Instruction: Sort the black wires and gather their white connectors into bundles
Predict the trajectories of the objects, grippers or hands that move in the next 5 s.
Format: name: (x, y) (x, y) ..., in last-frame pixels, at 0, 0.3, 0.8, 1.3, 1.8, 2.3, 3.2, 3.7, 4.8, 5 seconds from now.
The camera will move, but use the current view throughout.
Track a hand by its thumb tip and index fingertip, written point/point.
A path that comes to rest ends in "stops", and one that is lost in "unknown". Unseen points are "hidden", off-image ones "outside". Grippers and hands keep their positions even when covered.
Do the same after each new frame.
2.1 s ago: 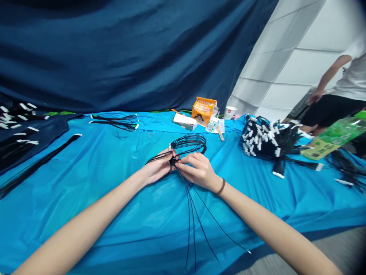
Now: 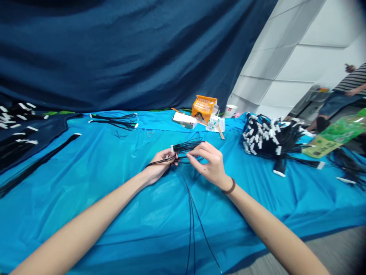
right hand: (190, 155)/(188, 158) (188, 154)/(189, 159) (188, 155)/(187, 160) (183, 160)/(181, 162) (185, 163)/(176, 162) (179, 171)/(174, 171) (194, 150)/(192, 150) (191, 156)/(195, 163) (188, 155)/(191, 160) (186, 156)/(185, 159)

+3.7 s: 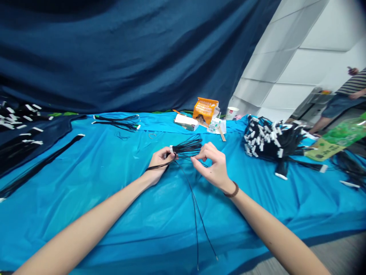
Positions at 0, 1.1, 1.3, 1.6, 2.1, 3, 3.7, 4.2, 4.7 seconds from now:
left hand: (177, 153)/(176, 156) (178, 154)/(176, 158) (181, 157)/(178, 161) (182, 160)/(180, 162) (182, 161)/(181, 165) (174, 153)/(173, 154) (175, 153)/(174, 157) stops
right hand: (193, 158)/(197, 165) (190, 156)/(193, 162) (188, 158)/(187, 161) (186, 162)/(186, 165) (186, 163)/(185, 167) (182, 169)/(177, 166) stops

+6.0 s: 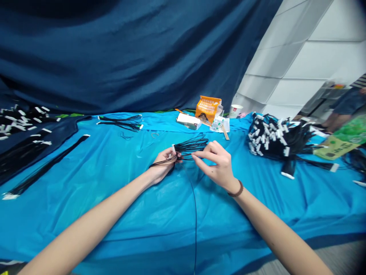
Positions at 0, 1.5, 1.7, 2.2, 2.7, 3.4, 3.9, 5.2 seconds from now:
left hand: (179, 153)/(179, 154) (183, 156)/(185, 161) (183, 157)/(185, 162) (184, 160)/(184, 164) (184, 160)/(184, 165) (185, 161)/(185, 164) (180, 155)/(180, 153) (180, 155)/(180, 159)
right hand: (194, 155)/(192, 156) (190, 161)/(186, 159) (190, 161)/(187, 159) (190, 163)/(187, 161) (190, 163)/(187, 161) (189, 163)/(185, 162) (188, 162)/(181, 158) (188, 160)/(191, 167)

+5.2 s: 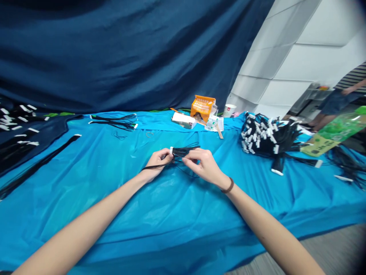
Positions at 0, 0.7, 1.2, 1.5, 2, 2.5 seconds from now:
black wire harness with white connectors: (180, 153) (181, 153) (181, 154) (181, 153) (177, 155) (198, 153)
left hand: (175, 154)/(175, 159) (177, 156)/(175, 161) (177, 156)/(175, 162) (177, 157)/(175, 162) (169, 151)/(168, 152) (180, 172)/(191, 161)
right hand: (183, 160)/(186, 166) (183, 160)/(185, 166) (183, 161)/(183, 167) (182, 162)/(182, 165) (183, 155)/(184, 138) (219, 123)/(212, 119)

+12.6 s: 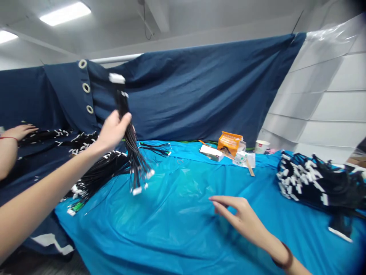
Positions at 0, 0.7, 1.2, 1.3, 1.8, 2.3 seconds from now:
small bundle of black wire harnesses: (129, 134) (184, 202) (181, 195) (176, 192) (143, 181) (145, 181)
black wire harness with white connectors: hidden (195, 205) (200, 207) (202, 207) (223, 210) (204, 204)
left hand: (139, 122)/(137, 127) (197, 178)/(198, 185) (191, 173)/(187, 174) (186, 171)/(181, 171) (160, 162)/(156, 161) (215, 196)/(215, 192)
right hand: (215, 204)/(208, 201) (199, 171)/(198, 177) (205, 168)/(201, 168) (207, 168)/(203, 170) (216, 167)/(211, 168) (214, 163)/(213, 166)

